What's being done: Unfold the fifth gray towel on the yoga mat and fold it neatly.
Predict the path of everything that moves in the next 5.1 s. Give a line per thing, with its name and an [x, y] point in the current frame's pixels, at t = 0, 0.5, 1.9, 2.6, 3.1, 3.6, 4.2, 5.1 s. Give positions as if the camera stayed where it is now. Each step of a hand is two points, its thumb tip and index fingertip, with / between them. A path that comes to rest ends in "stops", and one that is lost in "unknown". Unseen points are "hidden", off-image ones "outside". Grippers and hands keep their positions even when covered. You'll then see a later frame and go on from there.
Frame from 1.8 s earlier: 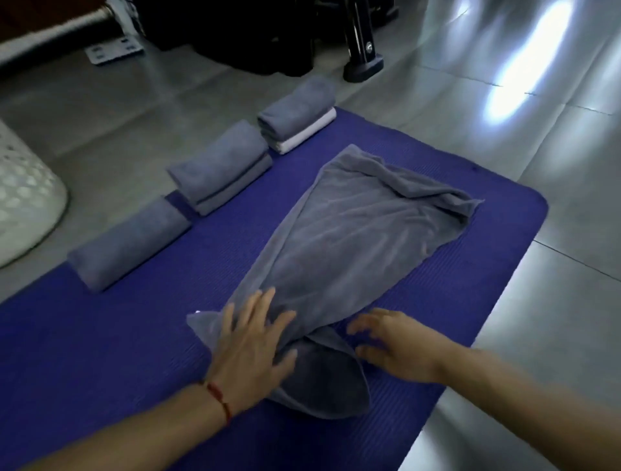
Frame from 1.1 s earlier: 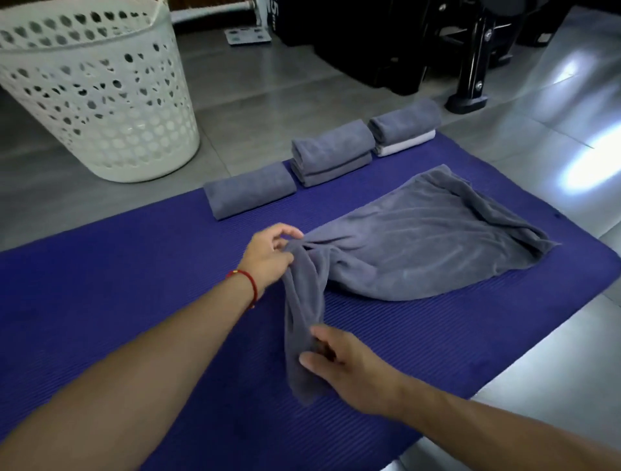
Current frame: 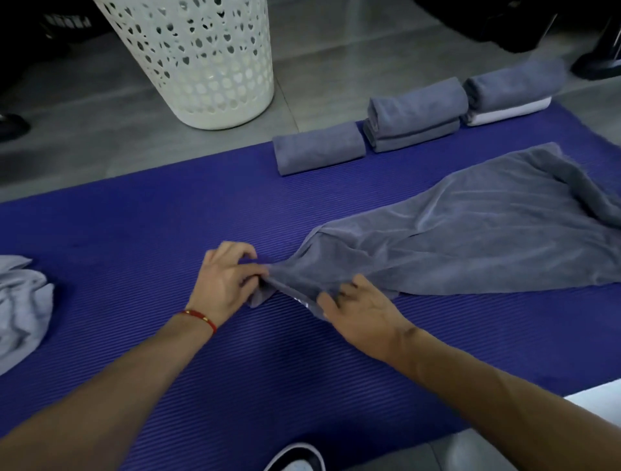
gray towel with white CHARS logo: [461, 238] [434, 251] [329, 286] [317, 252] [323, 267] [336, 261] [338, 263] [333, 253]
left hand: [256, 274]/[264, 272] [274, 330]/[266, 320] [195, 389]/[204, 384] [206, 401]/[213, 361] [299, 386]/[323, 355] [309, 370]/[329, 360] [333, 343]/[341, 349] [416, 294]/[433, 274]
right hand: [338, 310]/[332, 301] [306, 278]/[305, 265] [197, 195]/[198, 198] [250, 307]/[240, 288] [447, 336]/[426, 305] [492, 330]/[481, 306] [482, 309]/[478, 296] [598, 288]/outside

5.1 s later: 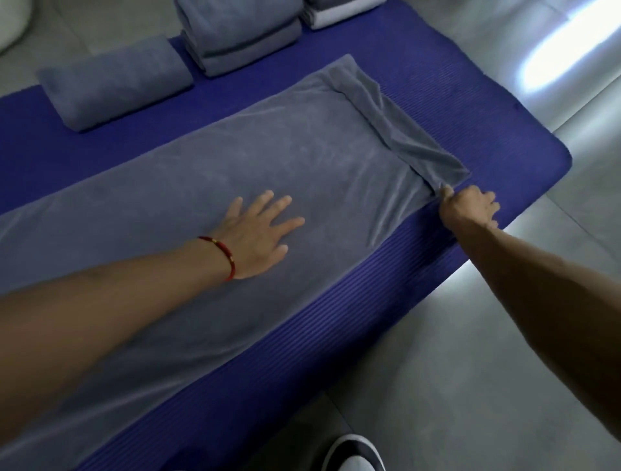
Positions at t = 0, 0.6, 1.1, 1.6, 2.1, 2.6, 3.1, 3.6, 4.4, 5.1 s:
gray towel with white CHARS logo: [194, 218] [204, 200] [270, 236] [273, 218] [277, 206] [273, 212] [265, 214] [238, 222] [193, 255] [162, 265]
left hand: [287, 243]/[301, 214] [301, 201]/[294, 180] [287, 153]/[280, 125] [283, 157]/[276, 128] [282, 161]/[278, 125] [281, 159]/[278, 125] [282, 155]/[276, 127] [280, 155]/[279, 126] outside outside
right hand: [446, 186]/[467, 199] [445, 171]/[467, 163] [352, 63]/[359, 62] [353, 82]/[362, 67] [353, 105]/[359, 107] [368, 93]/[367, 96] [304, 98]/[321, 79] [271, 238]/[293, 211] outside outside

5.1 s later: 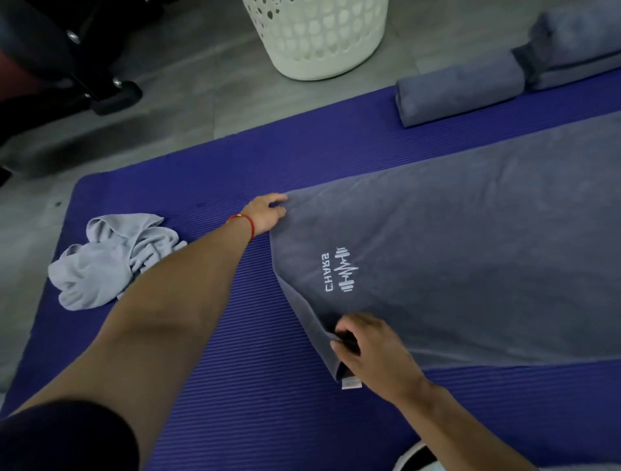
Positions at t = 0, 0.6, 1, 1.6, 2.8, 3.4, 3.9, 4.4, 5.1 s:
gray towel with white CHARS logo: [475, 253] [512, 233] [620, 232] outside outside outside outside outside [577, 173]
left hand: [284, 210]/[287, 197] [303, 197]/[305, 184] [421, 148]/[433, 138] outside outside outside outside outside [423, 183]/[433, 183]
right hand: [329, 342]/[338, 342] [439, 294]/[450, 297] outside outside outside outside unknown

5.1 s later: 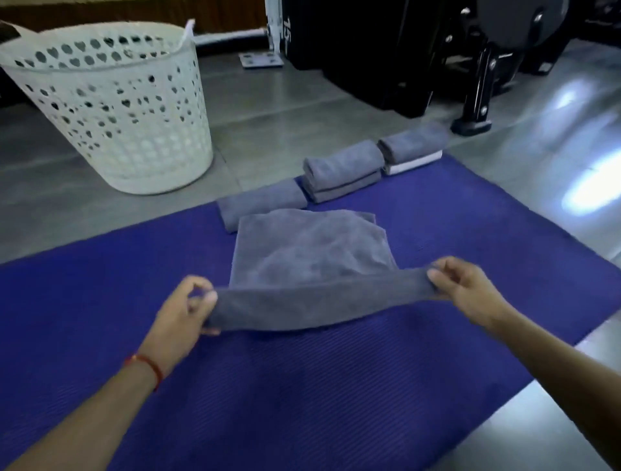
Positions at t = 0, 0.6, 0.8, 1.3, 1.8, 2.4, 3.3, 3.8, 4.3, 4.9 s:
gray towel with white CHARS logo: [312, 272] [323, 347] [326, 345] [323, 349] [323, 347] [324, 344] [318, 333] [317, 336] [318, 322] [318, 316]
left hand: [213, 294]/[216, 294] outside [235, 367]/[236, 367] [235, 246]/[236, 251] [221, 244]/[226, 246] [265, 268]/[259, 248] outside/[317, 420] outside/[315, 429] [231, 407]/[236, 392] [227, 344]/[227, 356]
right hand: [430, 273]/[430, 279] [459, 443]/[451, 438] [411, 332]/[411, 334] [375, 235]/[384, 229] [377, 235]/[381, 231] [349, 267]/[356, 244] [429, 446]/[409, 420] [431, 397]/[425, 392] [425, 330]/[421, 333] [427, 320]/[422, 326]

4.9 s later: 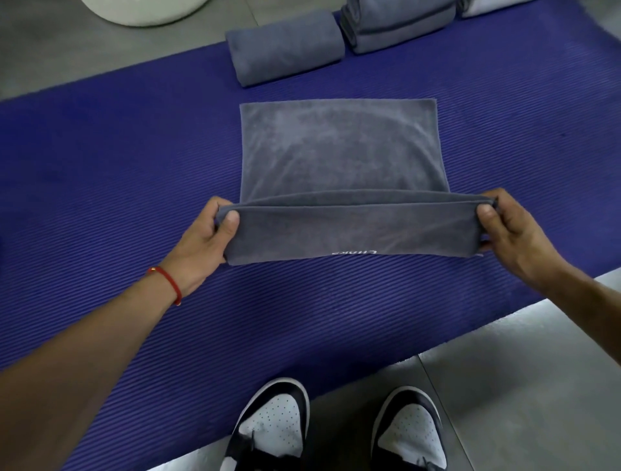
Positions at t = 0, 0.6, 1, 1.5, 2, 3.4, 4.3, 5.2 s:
gray towel with white CHARS logo: [347, 189] [347, 262] [346, 232] [347, 231] [346, 232] [280, 234] [309, 220] [343, 275]
left hand: [240, 208]/[240, 221] [231, 270]/[230, 285] [239, 186]/[239, 191] [240, 178]/[233, 177] [318, 252]/[323, 216] [233, 223]/[232, 210] [352, 276]/[322, 233] [314, 321]/[332, 310]
right hand: [481, 206]/[471, 213] [480, 251]/[478, 270] [441, 173]/[445, 183] [445, 169]/[453, 180] [430, 208]/[444, 226] [330, 259]/[313, 230] [366, 190]/[373, 187] [403, 320]/[368, 290]

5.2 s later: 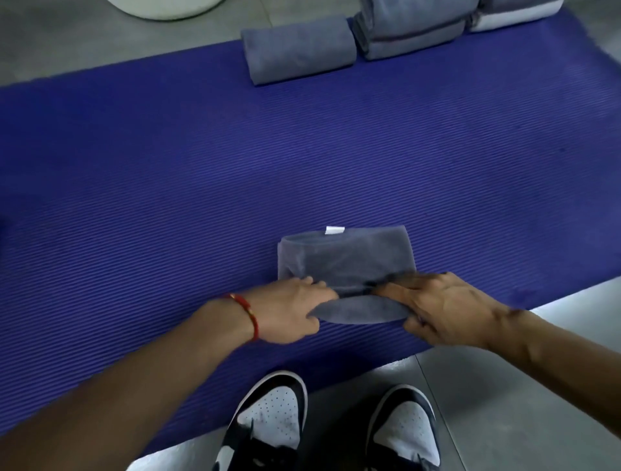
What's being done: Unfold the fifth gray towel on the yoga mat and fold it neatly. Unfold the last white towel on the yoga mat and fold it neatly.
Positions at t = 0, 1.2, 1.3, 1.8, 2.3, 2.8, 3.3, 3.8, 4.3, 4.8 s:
gray towel with white CHARS logo: [347, 272] [338, 254] [337, 256] [348, 260] [355, 241] [317, 51] [297, 19] [294, 19] [303, 10] [290, 10]
left hand: [317, 315]/[335, 305] [284, 256]/[272, 242] [285, 258]/[275, 244] [289, 262]/[282, 262] [287, 247]/[290, 246] [260, 66]/[260, 71] [246, 15]/[240, 26] [257, 39]/[251, 41] [253, 28]/[247, 44] [223, 245]/[227, 215]
right hand: [404, 318]/[371, 288] [375, 225]/[388, 209] [362, 247]/[365, 223] [398, 249]/[416, 247] [393, 228]/[392, 241] [361, 38]/[361, 42] [342, 6]/[347, 8] [286, 36]/[290, 25] [326, 103]/[325, 79] [231, 232]/[225, 203]

